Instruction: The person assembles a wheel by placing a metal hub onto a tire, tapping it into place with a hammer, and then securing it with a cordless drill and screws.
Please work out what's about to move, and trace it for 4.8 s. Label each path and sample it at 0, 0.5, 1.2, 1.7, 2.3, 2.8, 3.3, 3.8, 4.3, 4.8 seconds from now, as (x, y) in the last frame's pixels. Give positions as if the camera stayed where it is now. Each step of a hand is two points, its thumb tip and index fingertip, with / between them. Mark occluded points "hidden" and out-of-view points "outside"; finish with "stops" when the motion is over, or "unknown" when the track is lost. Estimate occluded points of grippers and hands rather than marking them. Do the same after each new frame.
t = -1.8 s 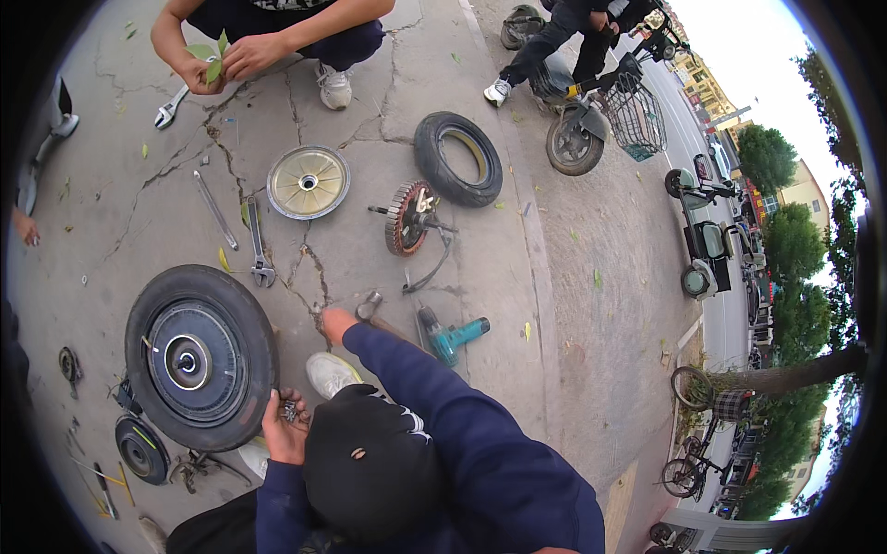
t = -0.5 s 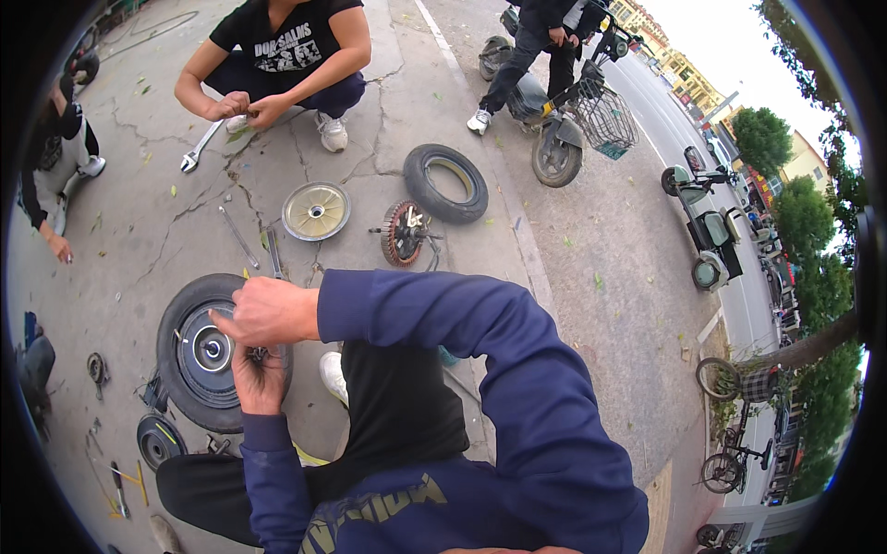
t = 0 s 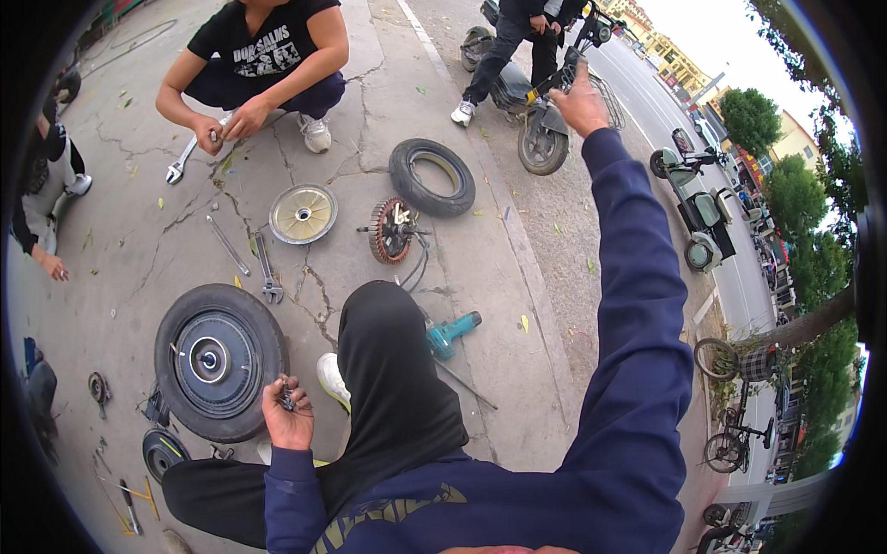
teal cordless drill: (443, 337) (440, 334) (466, 336) (443, 287) (213, 351) (243, 377) (272, 381) (290, 385) (267, 369) (251, 364)
handful of small metal screws: (287, 397) (282, 432) (285, 405) hidden hidden hidden (210, 403) hidden hidden hidden
left hand: (277, 377)/(281, 376) (276, 413)/(282, 413) (280, 396)/(287, 397) (289, 336)/(290, 353) (207, 398)/(213, 392) (201, 410)/(204, 399) (204, 408)/(208, 398) (251, 395)/(261, 396) (268, 375)/(273, 371) (275, 374)/(280, 379)
right hand: (552, 92)/(584, 65) (460, 324)/(462, 310) (486, 344)/(483, 322) (530, 180)/(503, 173) (262, 361)/(262, 348) (288, 393)/(282, 380) (311, 407)/(298, 388) (314, 400)/(311, 393) (299, 383)/(298, 378) (286, 376)/(285, 368)

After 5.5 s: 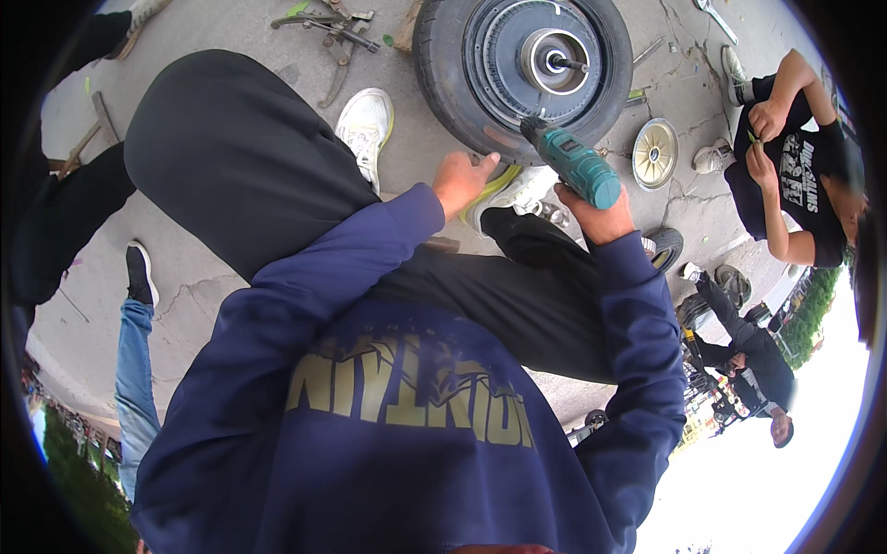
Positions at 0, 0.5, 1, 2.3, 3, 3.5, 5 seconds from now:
teal cordless drill: (575, 163) (580, 148) (586, 149) (586, 139) (601, 137) (698, 284) (592, 237)
handful of small metal screws: hidden hidden hidden hidden hidden (507, 173) (506, 133)
left hand: (496, 156)/(480, 172) (495, 137)/(478, 152) (494, 140)/(480, 148) (496, 138)/(484, 144) (495, 122)/(475, 140) (519, 159)/(534, 154) (529, 104)/(555, 98)
right hand: (559, 190)/(569, 171) (567, 177)/(572, 159) (571, 174)/(577, 170) (574, 165)/(580, 150) (624, 114)/(609, 99) (658, 277)/(668, 248) (549, 253)/(558, 227)

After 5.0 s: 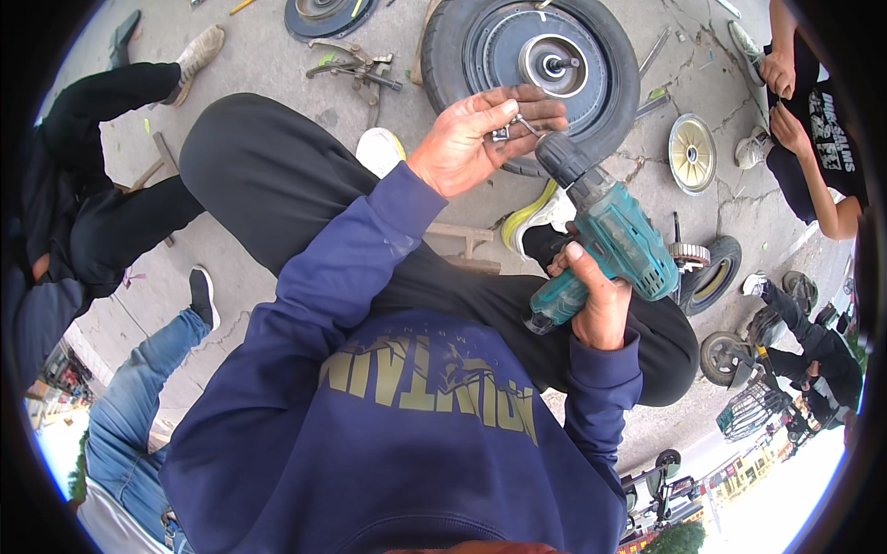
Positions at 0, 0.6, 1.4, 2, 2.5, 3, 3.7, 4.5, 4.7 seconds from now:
teal cordless drill: (614, 229) (576, 215) (566, 179) (574, 155) (557, 134) (570, 120) (576, 108) stops
handful of small metal screws: (502, 133) (502, 151) hidden hidden hidden hidden hidden hidden hidden
left hand: (514, 101)/(542, 92) (508, 117)/(529, 122) (503, 114)/(512, 131) (510, 132)/(507, 134) (514, 158)/(521, 162) (486, 154)/(487, 165) stops
right hand: (568, 249)/(578, 225) (541, 231)/(552, 215) (535, 198)/(545, 180) (541, 178)/(547, 166) (554, 159)/(565, 145) (560, 147)/(567, 129) (571, 140)/(574, 130) (571, 138)/(575, 124) (569, 138)/(572, 123)

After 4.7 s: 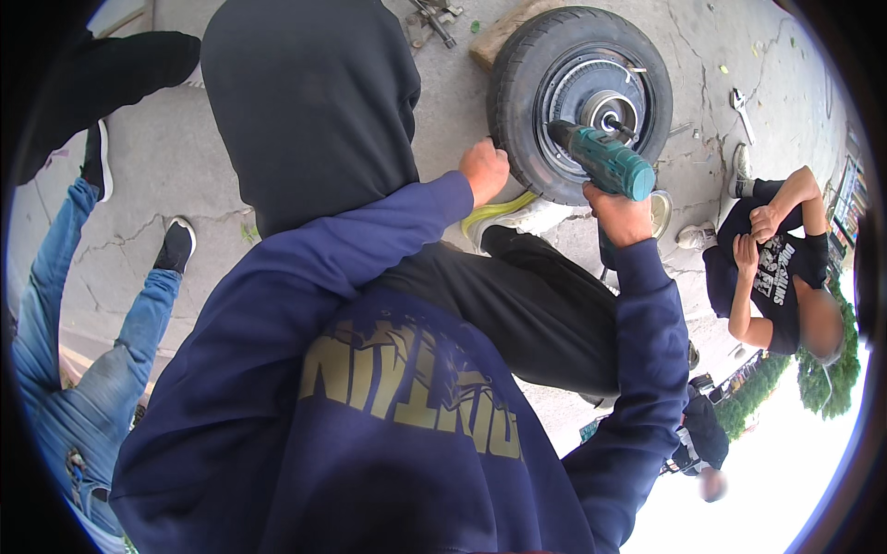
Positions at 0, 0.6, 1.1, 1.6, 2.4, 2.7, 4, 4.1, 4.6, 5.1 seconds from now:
teal cordless drill: (607, 161) (602, 160) (741, 234) (617, 279) (574, 277) (596, 270) (654, 133) (657, 130) (663, 83) (676, 111)
handful of small metal screws: hidden hidden (507, 179) (591, 154) hidden hidden hidden hidden hidden hidden
left hand: (501, 152)/(494, 155) (494, 146)/(491, 148) (517, 160)/(526, 164) (630, 120)/(629, 145) (608, 143)/(581, 155) (608, 150)/(579, 154) (610, 69)/(601, 70) (609, 69)/(600, 70) (606, 53)/(597, 49) (567, 12)/(556, 17)
right hand: (588, 183)/(595, 171) (624, 134)/(618, 131) (699, 225)/(712, 205) (576, 284)/(592, 256) (578, 270)/(580, 266) (555, 277)/(564, 254) (620, 137)/(626, 131) (623, 132)/(629, 125) (643, 106)/(646, 101) (645, 126)/(644, 117)

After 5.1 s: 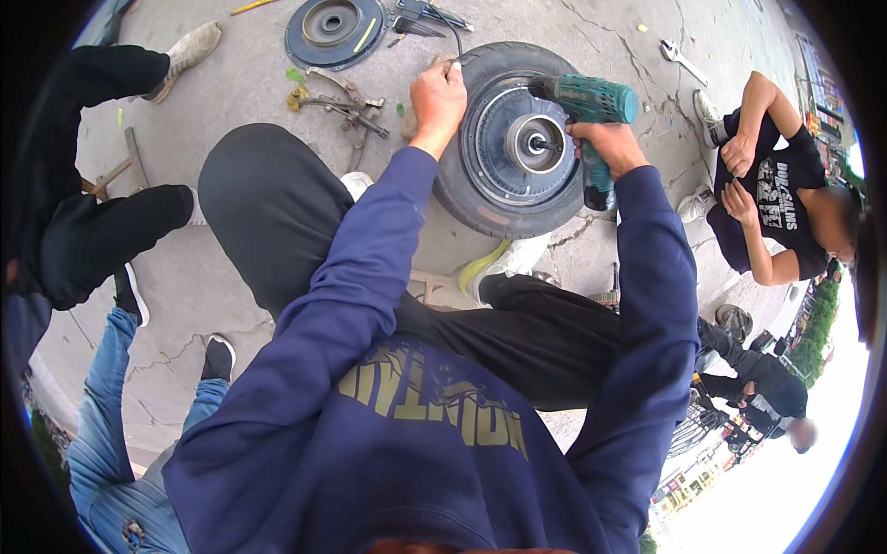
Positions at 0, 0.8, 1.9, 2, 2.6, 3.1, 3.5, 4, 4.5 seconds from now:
teal cordless drill: (590, 100) (592, 112) (577, 86) (575, 87) (547, 75) (545, 77) stops
left hand: (457, 63)/(453, 71) (451, 61)/(451, 73) (454, 62)/(451, 69) (455, 64)/(452, 68) (439, 66)/(441, 68) (421, 74)/(437, 68) (422, 74)/(435, 64) (421, 65)/(433, 65) (419, 66)/(431, 73)
right hand: (569, 131)/(566, 122) (570, 137)/(570, 126) (559, 111)/(562, 110) (560, 116)/(563, 112) (551, 106)/(556, 107) (545, 108)/(554, 106) (544, 107)/(553, 106) (549, 107)/(559, 104) (560, 102)/(566, 92)

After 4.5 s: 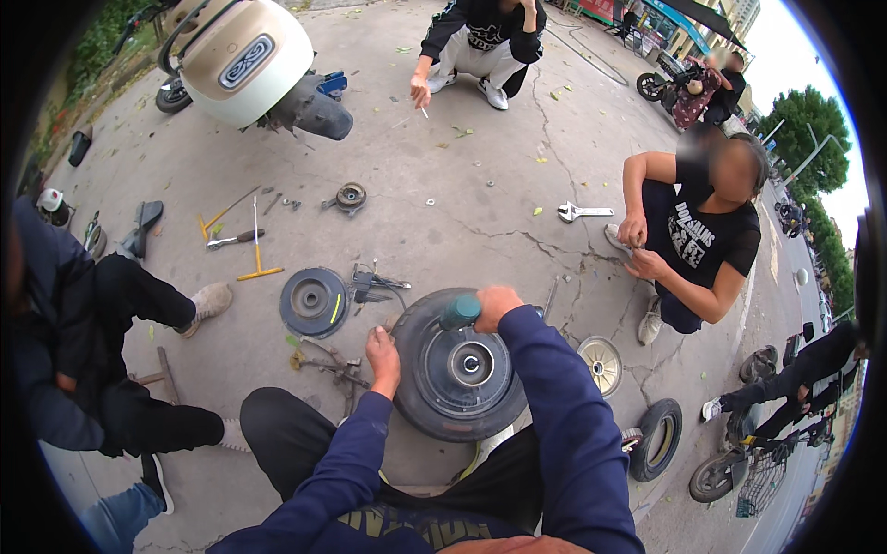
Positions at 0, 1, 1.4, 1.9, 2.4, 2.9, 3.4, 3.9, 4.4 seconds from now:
teal cordless drill: (462, 312) (472, 294) (553, 291) (561, 434) (548, 430) (524, 427) (488, 368) (475, 337) (473, 332)
left hand: (380, 327)/(390, 331) (454, 394)/(465, 385) (469, 379)/(476, 376) (465, 368)/(474, 368) (467, 370)/(472, 374) (460, 367)/(465, 377) (440, 346)/(441, 349) (438, 349)/(433, 344) (439, 352)/(429, 343)
right hand: (481, 323)/(484, 312) (495, 299)/(484, 280) (532, 326)/(537, 304) (533, 451)/(536, 435) (519, 449)/(522, 434) (501, 445)/(507, 432) (468, 392)/(471, 382) (466, 366)/(469, 360) (466, 363)/(470, 355)

